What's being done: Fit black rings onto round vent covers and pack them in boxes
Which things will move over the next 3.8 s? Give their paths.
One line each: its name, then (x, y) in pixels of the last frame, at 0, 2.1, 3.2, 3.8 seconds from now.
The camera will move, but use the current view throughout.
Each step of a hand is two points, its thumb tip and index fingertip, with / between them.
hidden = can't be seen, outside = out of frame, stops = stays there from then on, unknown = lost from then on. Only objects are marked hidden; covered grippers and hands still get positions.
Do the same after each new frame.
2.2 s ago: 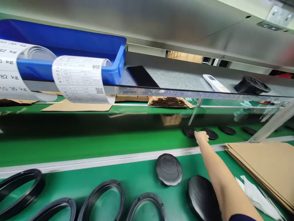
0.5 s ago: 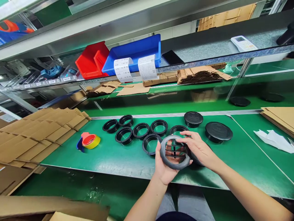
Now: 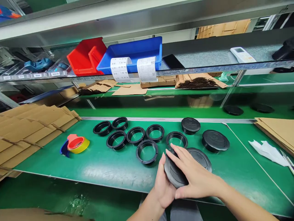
round black vent cover: (176, 169) (178, 140) stops
round black vent cover: (233, 110) (185, 120) (169, 172) (170, 171)
left hand: (165, 154)/(185, 155) (181, 156)/(168, 140) (144, 154)/(167, 151) (150, 151)/(172, 155)
right hand: (176, 200)/(167, 155) (191, 119)/(193, 117) (182, 158)/(170, 159) (168, 201)/(158, 157)

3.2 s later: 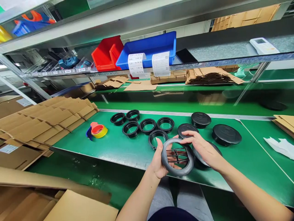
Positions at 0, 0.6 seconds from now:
left hand: (157, 137)/(177, 138) (161, 137)/(181, 142)
right hand: (192, 142)/(181, 143) (178, 176)/(169, 141)

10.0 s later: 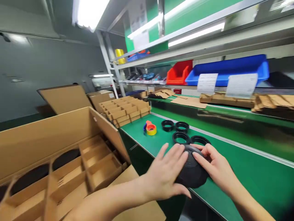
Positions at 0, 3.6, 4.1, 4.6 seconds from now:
round black vent cover with ring: (191, 167) (86, 154) hidden hidden
black plastic ring: hidden hidden (223, 169) (215, 165)
left hand: (185, 198)/(182, 156) outside unknown

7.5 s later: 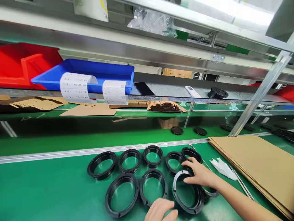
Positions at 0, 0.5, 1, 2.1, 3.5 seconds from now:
round black vent cover: (177, 130) (175, 130) (155, 137) outside (113, 217)
right hand: (188, 181)/(183, 166) (177, 130)/(178, 131) (163, 140)/(166, 143) outside/(125, 214) outside/(119, 188)

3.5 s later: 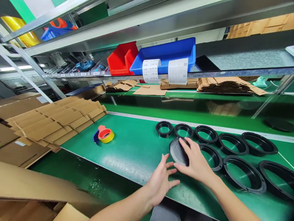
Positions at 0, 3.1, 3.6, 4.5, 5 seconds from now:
round black vent cover: hidden (261, 116) (258, 117) (171, 159) (183, 178)
right hand: (176, 165)/(179, 141) (209, 111)/(208, 112) (267, 118)/(267, 120) (182, 164)/(174, 163) (185, 160)/(173, 160)

